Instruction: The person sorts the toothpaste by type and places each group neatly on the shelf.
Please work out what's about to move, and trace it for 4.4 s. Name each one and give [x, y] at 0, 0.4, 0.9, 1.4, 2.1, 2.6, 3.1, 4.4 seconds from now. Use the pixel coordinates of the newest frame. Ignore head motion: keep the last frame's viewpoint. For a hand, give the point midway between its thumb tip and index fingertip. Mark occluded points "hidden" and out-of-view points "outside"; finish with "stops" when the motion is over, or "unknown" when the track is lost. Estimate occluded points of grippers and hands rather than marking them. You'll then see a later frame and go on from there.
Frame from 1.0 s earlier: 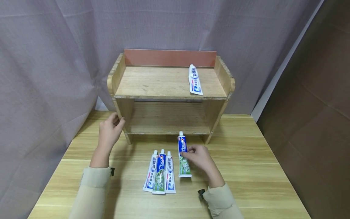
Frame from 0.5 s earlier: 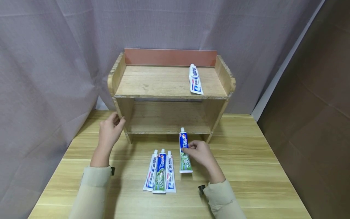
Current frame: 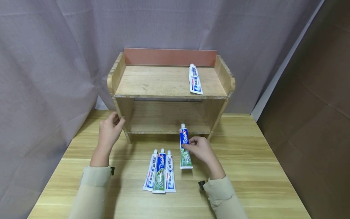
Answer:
blue and green toothpaste tube: [185, 148] [185, 145] [185, 140] [185, 137] [185, 134] [186, 131] [187, 125] [188, 119]
right hand: [191, 146] [191, 142] [191, 139] [191, 136] [191, 132] [191, 129] [193, 124] [194, 116]

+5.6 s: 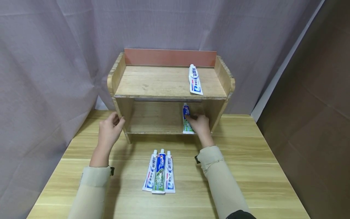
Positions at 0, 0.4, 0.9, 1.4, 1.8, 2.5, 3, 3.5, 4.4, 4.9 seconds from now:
right hand: [194, 116] [195, 116] [195, 116] [195, 116] [195, 117] [196, 118] [196, 121] [196, 124] [197, 130] [194, 134]

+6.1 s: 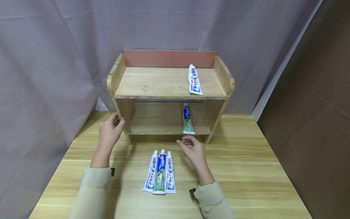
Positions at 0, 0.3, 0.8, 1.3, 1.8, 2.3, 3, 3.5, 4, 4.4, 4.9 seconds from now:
right hand: [186, 140] [183, 145] [180, 150] [178, 153] [177, 156] [175, 161] [175, 168] stops

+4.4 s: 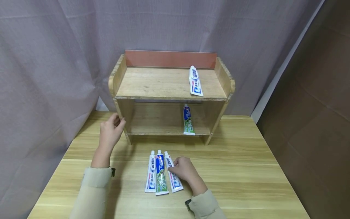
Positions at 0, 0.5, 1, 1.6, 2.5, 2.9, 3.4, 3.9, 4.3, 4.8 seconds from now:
white toothpaste tube: [173, 173] [173, 172] [174, 171] [174, 169] [174, 163] [173, 158] [173, 156] [172, 154] [172, 152] [172, 147]
right hand: [177, 169] [177, 169] [178, 166] [179, 164] [179, 157] [178, 154] [177, 151] [177, 149] [176, 147] [177, 143]

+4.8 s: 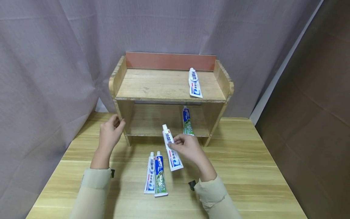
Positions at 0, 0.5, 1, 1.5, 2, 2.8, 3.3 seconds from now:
white toothpaste tube: [172, 148] [173, 143] [171, 137] [169, 125] [167, 111] [164, 85] hidden
right hand: [176, 144] [178, 139] [176, 133] [173, 121] [172, 107] [169, 81] unknown

